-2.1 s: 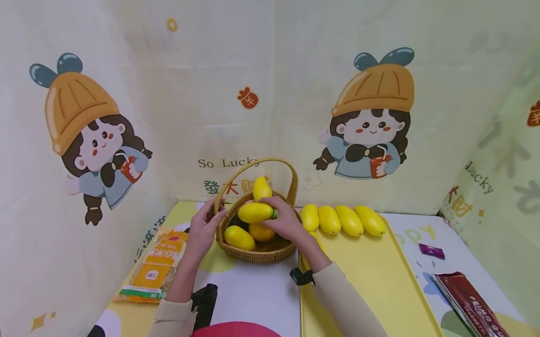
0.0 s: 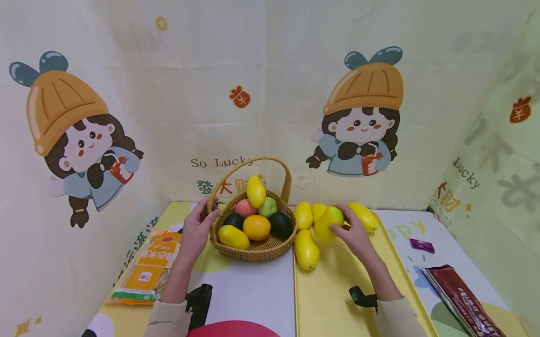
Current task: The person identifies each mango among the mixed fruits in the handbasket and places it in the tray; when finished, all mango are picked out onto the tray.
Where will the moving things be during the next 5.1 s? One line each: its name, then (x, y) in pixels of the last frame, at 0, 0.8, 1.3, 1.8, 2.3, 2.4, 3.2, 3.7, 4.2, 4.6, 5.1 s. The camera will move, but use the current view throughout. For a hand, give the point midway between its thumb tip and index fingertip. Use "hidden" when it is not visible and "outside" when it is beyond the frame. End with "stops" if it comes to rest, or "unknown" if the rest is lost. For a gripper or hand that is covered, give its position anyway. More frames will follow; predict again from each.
yellow mango: (328, 224) (331, 247) stops
right hand: (331, 217) (333, 242) (332, 242) (329, 238) (325, 235) (323, 233) (286, 211) (264, 195) (254, 190) (257, 190) (252, 193)

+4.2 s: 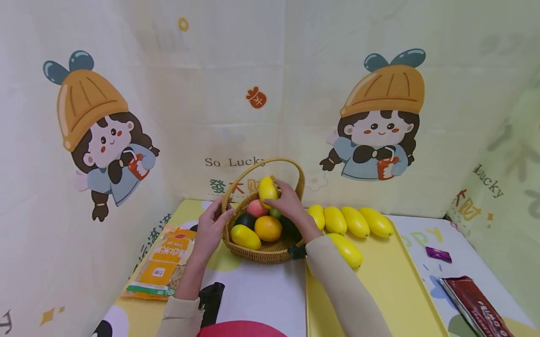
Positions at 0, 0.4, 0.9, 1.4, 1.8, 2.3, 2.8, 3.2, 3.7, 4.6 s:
yellow mango: (268, 192) (263, 190) (264, 192) (266, 199) (275, 208) (295, 216) (329, 222) (357, 230) (371, 247) (366, 252)
right hand: (267, 190) (270, 191) (265, 193) (270, 201) (277, 209) (298, 219) (332, 227) (360, 235) (373, 250) (365, 251)

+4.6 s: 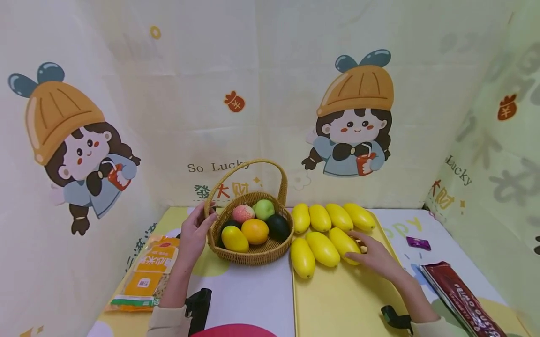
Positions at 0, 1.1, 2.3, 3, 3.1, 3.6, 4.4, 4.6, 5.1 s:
yellow mango: (235, 240) (235, 240) (235, 240) (232, 239) (232, 238) (235, 237) (242, 234) (245, 232) (263, 227)
right hand: (348, 245) (323, 232) (235, 241) (227, 240) (226, 240) (231, 238) (237, 230) (242, 227) (260, 220)

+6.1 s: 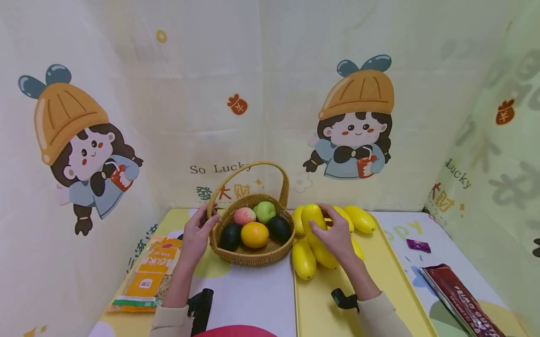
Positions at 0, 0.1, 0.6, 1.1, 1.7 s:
yellow mango: (314, 224) (320, 223) (355, 222) (370, 238) (371, 249)
right hand: (313, 216) (320, 215) (356, 213) (374, 227) (374, 240)

